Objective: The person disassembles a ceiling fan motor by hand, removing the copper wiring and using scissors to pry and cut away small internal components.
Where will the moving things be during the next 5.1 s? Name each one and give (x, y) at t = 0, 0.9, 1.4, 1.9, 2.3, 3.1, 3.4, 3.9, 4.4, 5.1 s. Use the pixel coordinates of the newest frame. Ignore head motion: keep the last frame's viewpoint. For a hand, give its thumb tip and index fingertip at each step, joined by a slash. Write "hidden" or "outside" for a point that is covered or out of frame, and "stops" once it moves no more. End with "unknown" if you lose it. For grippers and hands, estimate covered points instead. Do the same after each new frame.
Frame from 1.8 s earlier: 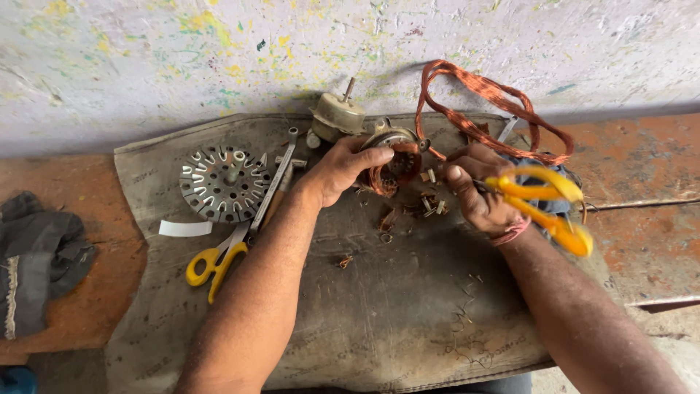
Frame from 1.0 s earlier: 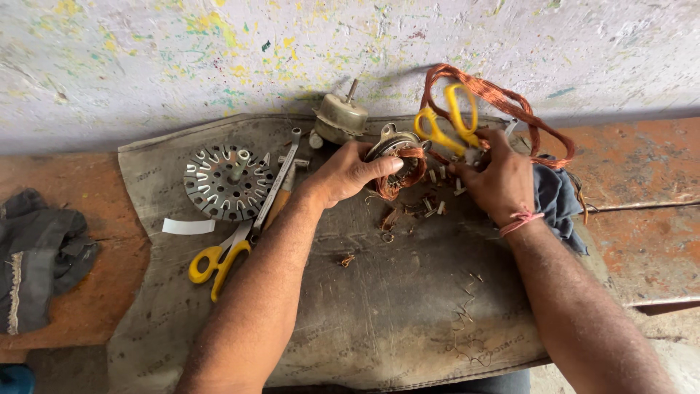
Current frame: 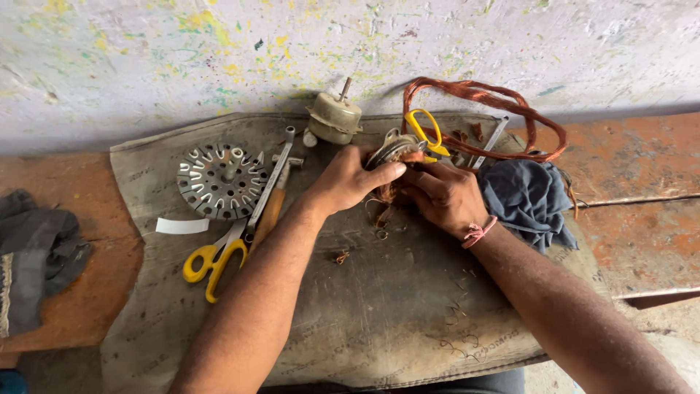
left hand: (401, 169)/(395, 174) (382, 168)/(386, 157) (364, 144)/(366, 143) (390, 141)/(393, 136) (400, 138)/(388, 130) (406, 137)/(393, 130) (412, 145)/(398, 136) (416, 148)/(405, 141) (414, 148)/(402, 143) (410, 145)/(401, 139)
right hand: (410, 191)/(403, 171) (408, 188)/(403, 166) (410, 187)/(403, 166) (418, 185)/(412, 171) (409, 190)/(405, 184) (410, 186)/(416, 171) (403, 193)/(408, 186) (405, 194)/(411, 182) (415, 178)/(422, 172) (408, 184)/(411, 178)

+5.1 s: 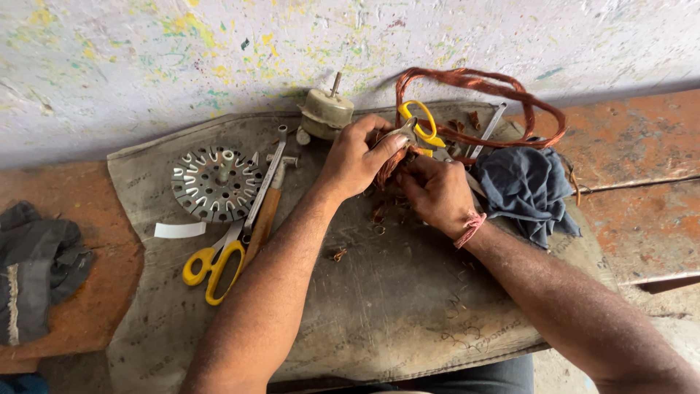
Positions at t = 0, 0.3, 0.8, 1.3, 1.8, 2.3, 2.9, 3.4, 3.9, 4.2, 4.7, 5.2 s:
motor stator with copper windings: (396, 154) (395, 156) (394, 157) (393, 156) (393, 155) (391, 156) (395, 156) (399, 156) (394, 153) (392, 152) (390, 156) (380, 170)
left hand: (401, 139)/(392, 133) (403, 140)/(395, 136) (395, 134)/(389, 131) (395, 133)/(389, 130) (396, 134)/(389, 131) (395, 132)/(389, 132) (398, 136)/(393, 133) (402, 140)/(396, 130) (381, 134)/(381, 125) (398, 124)/(393, 125) (394, 130)/(396, 123) (392, 148)/(390, 132)
right hand: (402, 178)/(404, 173) (402, 174)/(408, 169) (396, 193)/(409, 170) (400, 177)/(406, 171) (400, 172)/(416, 164) (391, 186)/(395, 160) (395, 175)/(406, 163) (404, 162)/(416, 154) (413, 171)/(409, 154) (406, 191)/(386, 175) (415, 171)/(419, 158) (444, 173)/(450, 146)

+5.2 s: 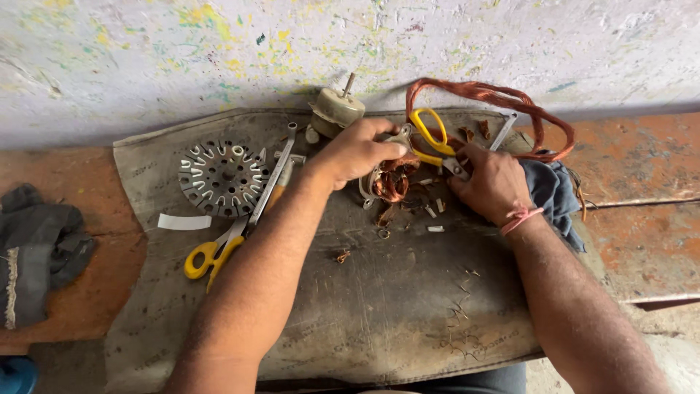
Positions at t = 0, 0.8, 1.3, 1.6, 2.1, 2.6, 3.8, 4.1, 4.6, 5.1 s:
motor stator with copper windings: (390, 173) (392, 171) (396, 172) (390, 171) (391, 169) (390, 167) (387, 162) (397, 161) (375, 162) (385, 163)
yellow-handled scissors: (447, 156) (630, 142) (489, 134) (497, 140) (546, 145) (496, 198) (488, 201) (494, 213) (462, 233) (418, 260)
left hand: (404, 152)/(402, 136) (393, 178)/(392, 133) (388, 183)/(402, 138) (384, 181)/(399, 138) (381, 180)/(398, 138) (376, 174)/(393, 136) (371, 162)/(388, 135) (374, 132)/(399, 133) (368, 128)/(373, 131) (397, 130)/(388, 136)
right hand: (453, 180)/(461, 153) (629, 122)/(630, 119) (457, 167)/(471, 156) (457, 186)/(465, 173) (479, 162)/(478, 149) (440, 189)/(433, 175) (426, 184)/(419, 175) (431, 181)/(428, 178) (416, 193)/(406, 181) (413, 220)/(394, 200)

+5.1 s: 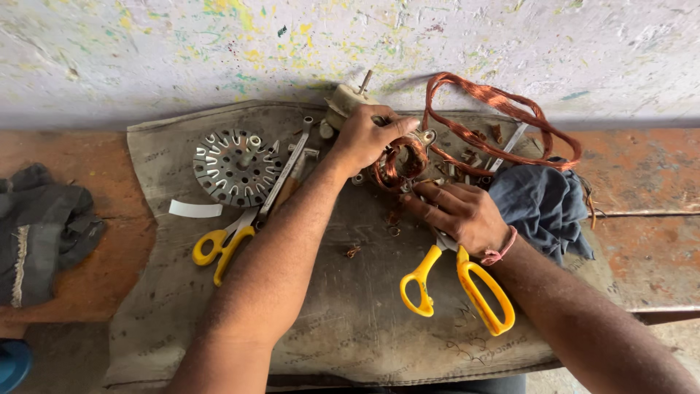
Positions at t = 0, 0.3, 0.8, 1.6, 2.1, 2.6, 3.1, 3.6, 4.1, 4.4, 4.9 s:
yellow-handled scissors: (450, 250) (444, 249) (444, 247) (433, 246) (449, 240) (448, 241) (452, 241) (460, 245) (451, 246) (448, 243) (437, 249)
left hand: (412, 127)/(402, 133) (410, 125)/(405, 130) (409, 124)/(404, 132) (406, 123)/(399, 132) (405, 125)/(395, 135) (397, 123)/(390, 137) (385, 116)/(387, 130) stops
right hand: (426, 217)/(408, 196) (421, 219)/(405, 197) (423, 217)/(405, 196) (414, 215)/(399, 197) (419, 205)/(404, 190) (414, 206)/(407, 187) (419, 207)/(408, 188) (423, 209)/(415, 191) (421, 216)/(409, 192) stops

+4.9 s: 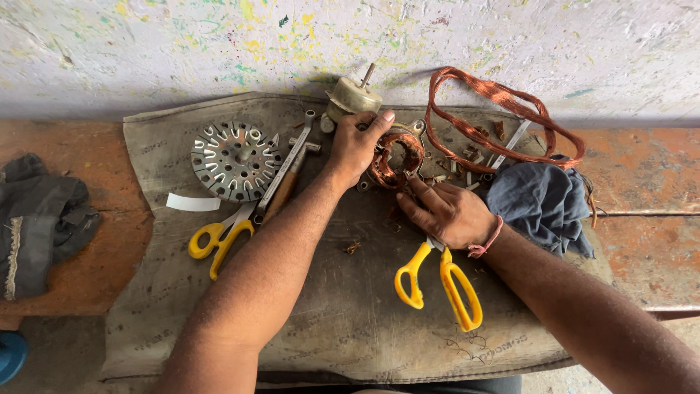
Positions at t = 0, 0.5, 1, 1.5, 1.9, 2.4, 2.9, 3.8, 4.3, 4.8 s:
motor stator with copper windings: (394, 156) (396, 154) (403, 141) (430, 192) (431, 189) (430, 188) (426, 188) (429, 176) (416, 145) (415, 147)
yellow-handled scissors: (439, 247) (491, 199) (539, 207) (557, 169) (523, 182) (529, 183) (519, 189) (552, 182) (526, 196) (523, 171)
left hand: (390, 116)/(393, 129) (384, 112)/(388, 120) (378, 100)/(384, 108) (451, 212)/(449, 190) (428, 180)/(433, 160) (423, 180)/(415, 176) (416, 232)/(425, 166) (433, 206)/(427, 163) (397, 134)/(423, 143) (404, 145)/(416, 127)
right hand: (423, 215)/(405, 195) (434, 183)/(432, 170) (469, 174)/(465, 164) (484, 148)/(482, 138) (446, 183)/(453, 161) (446, 181)/(455, 164) (446, 194)/(450, 166) (461, 179)/(454, 158) (486, 153)/(487, 136) (556, 159)/(546, 115)

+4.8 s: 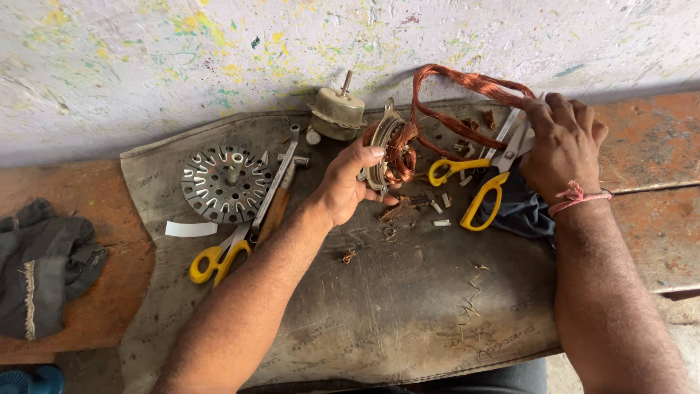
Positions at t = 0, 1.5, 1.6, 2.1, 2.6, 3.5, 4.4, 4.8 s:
yellow-handled scissors: (498, 166) (481, 170) (481, 170) (481, 170) (481, 170) (481, 170) (490, 181) (560, 193)
left hand: (376, 152)/(391, 131) (374, 159)/(391, 120) (374, 159)/(392, 120) (365, 153)/(397, 137) (368, 148)/(393, 151) (403, 159)/(400, 166) (400, 163)/(394, 169) (395, 159)/(391, 162)
right hand: (544, 145)/(528, 101) (415, 206)/(414, 133) (417, 205)/(415, 134) (426, 196)/(418, 140) (440, 168)/(441, 132) (456, 146)/(467, 105) (504, 176)/(522, 146) (592, 168)/(610, 121)

